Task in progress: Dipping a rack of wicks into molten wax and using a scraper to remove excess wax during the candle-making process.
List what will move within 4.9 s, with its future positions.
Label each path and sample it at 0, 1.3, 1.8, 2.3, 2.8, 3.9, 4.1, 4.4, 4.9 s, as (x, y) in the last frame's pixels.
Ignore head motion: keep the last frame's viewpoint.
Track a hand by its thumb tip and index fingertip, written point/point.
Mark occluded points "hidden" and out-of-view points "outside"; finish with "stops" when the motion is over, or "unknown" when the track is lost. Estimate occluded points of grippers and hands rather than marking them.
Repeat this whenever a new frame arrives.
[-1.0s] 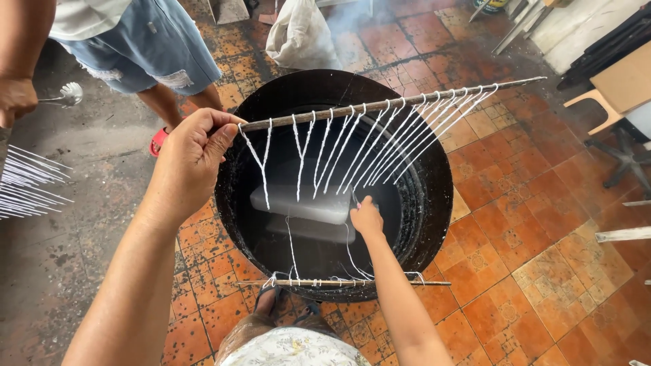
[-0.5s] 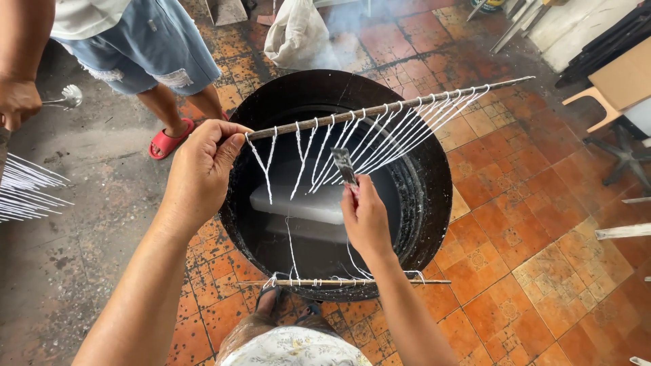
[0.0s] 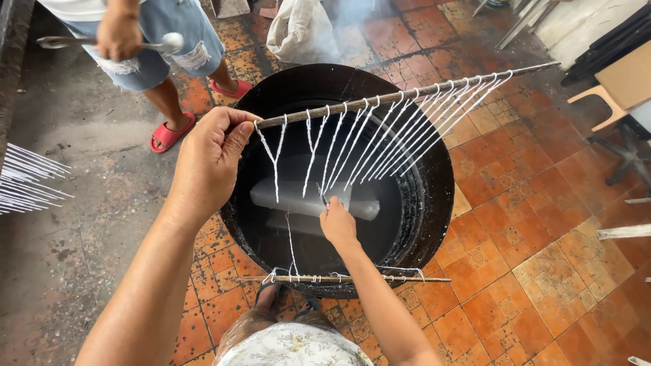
wooden rod with hanging white wicks: (392, 98) (395, 101) (403, 105) (409, 104) (395, 71) outside hidden hidden hidden
metal scraper with red handle: (325, 201) (320, 217) (298, 193) (310, 222) (348, 174) hidden hidden hidden outside
left hand: (248, 119)/(257, 122) (257, 124)/(268, 126) (268, 129)/(277, 134) (269, 127)/(280, 130) (211, 121)/(222, 122) unknown
right hand: (327, 212)/(330, 212) (327, 230)/(332, 224) (302, 201)/(303, 198) (317, 234)/(321, 229) (356, 196)/(359, 196) outside unknown

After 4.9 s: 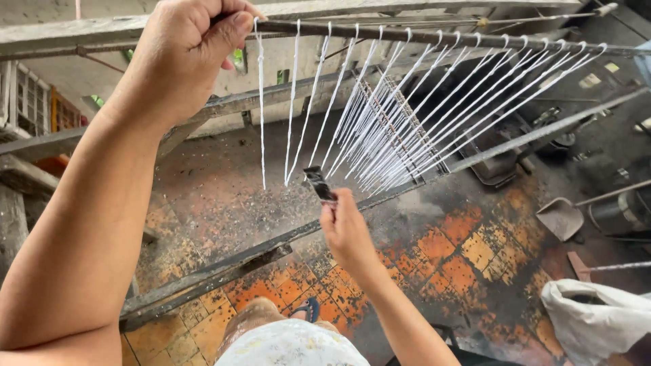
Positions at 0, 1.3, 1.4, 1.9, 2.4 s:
wooden rod with hanging white wicks: (437, 39) (351, 13) (349, 5) outside outside
metal scraper with red handle: (320, 187) (343, 128) (314, 124) (281, 117) (268, 116)
left hand: (247, 14)/(256, 28) outside/(240, 1) outside outside outside
right hand: (325, 208)/(324, 206) (325, 132)/(324, 129) (296, 126)/(295, 121) (265, 112)/(265, 110) (254, 115)/(254, 109)

